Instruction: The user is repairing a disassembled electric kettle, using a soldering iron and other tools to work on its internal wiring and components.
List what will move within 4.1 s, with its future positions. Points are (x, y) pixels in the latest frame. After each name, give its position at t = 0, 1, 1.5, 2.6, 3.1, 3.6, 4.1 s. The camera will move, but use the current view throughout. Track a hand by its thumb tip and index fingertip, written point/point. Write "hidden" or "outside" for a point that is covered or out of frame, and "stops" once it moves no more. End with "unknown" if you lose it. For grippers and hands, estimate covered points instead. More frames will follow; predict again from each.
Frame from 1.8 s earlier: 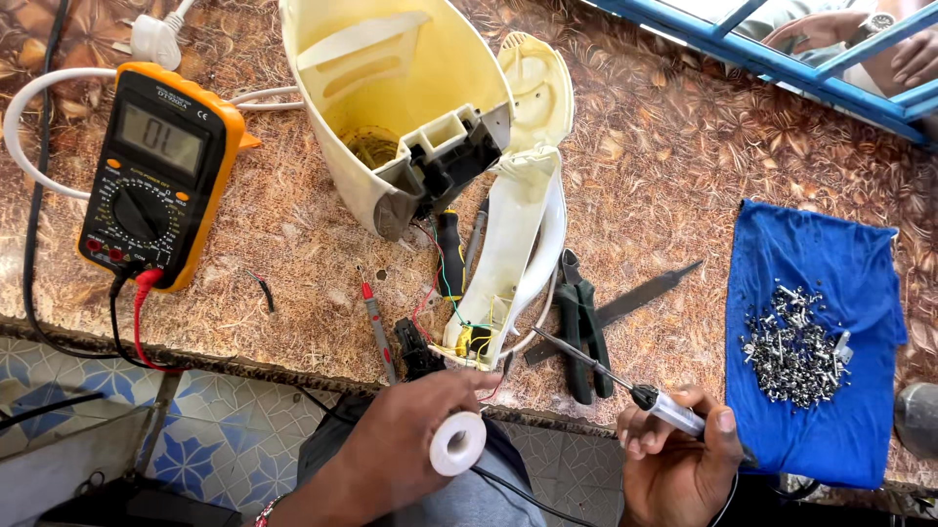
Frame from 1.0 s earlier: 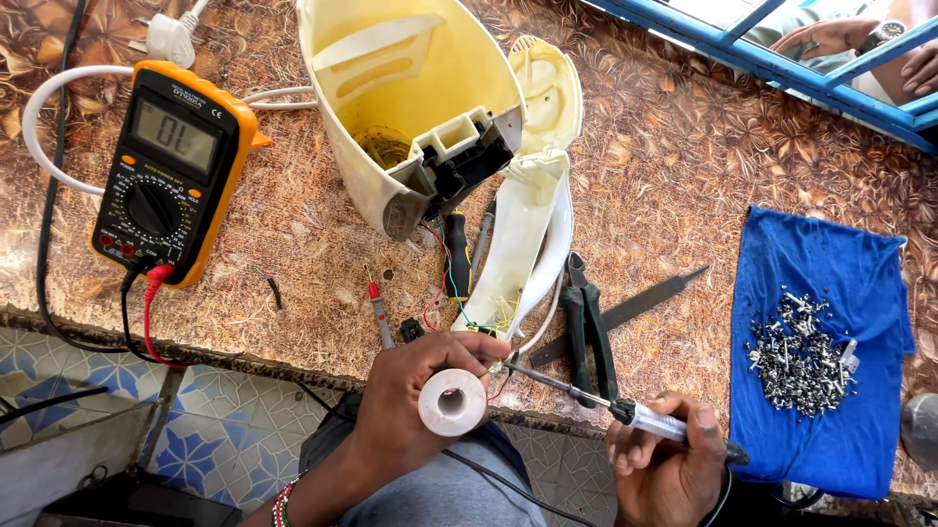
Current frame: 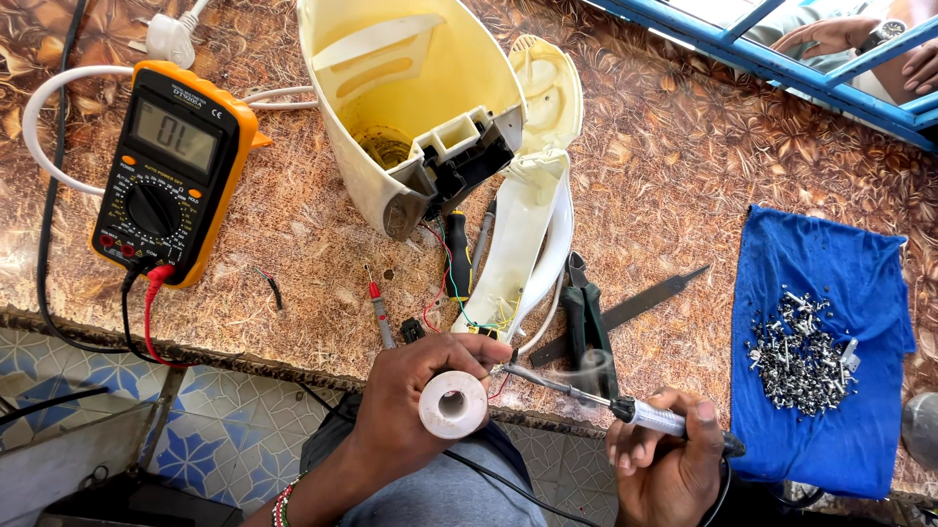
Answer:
soldering iron: (630, 411) (632, 408) (642, 410) (709, 480) (700, 447) (673, 431) (668, 424)
white solder wire spool: (453, 404) (455, 403) (454, 402) (279, 296) stops
small black wired kettle switch: (413, 332) (413, 332) (413, 332) (413, 332) (413, 332) (413, 332) (468, 365)
left hand: (493, 396)/(475, 389) (498, 393)/(477, 385) (501, 396)/(479, 385) (334, 304)/(254, 248) (471, 382)/(482, 362) (482, 384)/(478, 341) (500, 356)/(495, 348)
right hand: (703, 405)/(649, 405) (708, 403)/(650, 402) (716, 403)/(657, 404) (737, 491)/(722, 485) (764, 478)/(732, 459) (733, 455)/(697, 443) (729, 441)/(690, 432)

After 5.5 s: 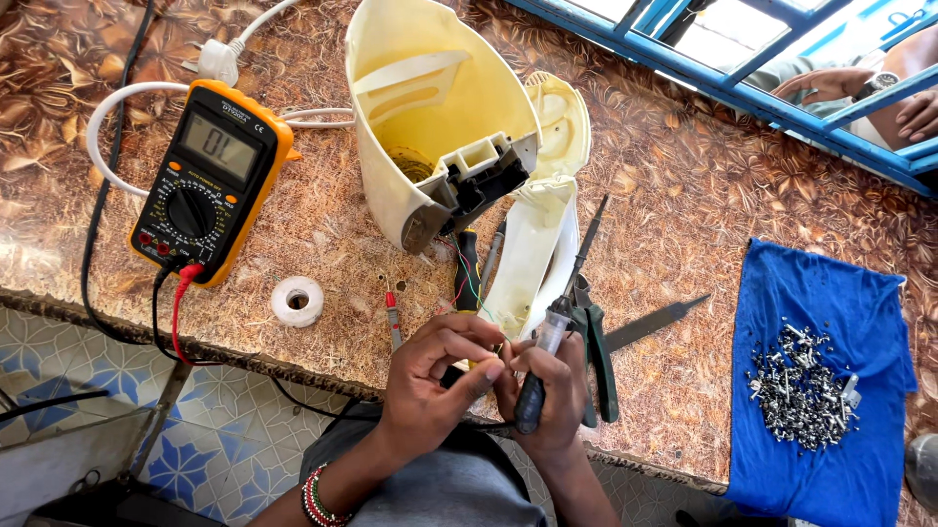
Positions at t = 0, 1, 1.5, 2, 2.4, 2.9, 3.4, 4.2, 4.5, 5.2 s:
soldering iron: (553, 325) (612, 367) (670, 406) (629, 393) (632, 394) (625, 397) (625, 401) (626, 401) (643, 406) (644, 407)
right hand: (502, 354)/(524, 368) (584, 413)/(601, 411) (733, 463)/(701, 410) (706, 407)/(651, 387) (722, 413)/(651, 385) (713, 414)/(644, 388) (710, 420)/(644, 392) (714, 421)/(647, 392) (735, 434)/(659, 402) (735, 437)/(668, 401)

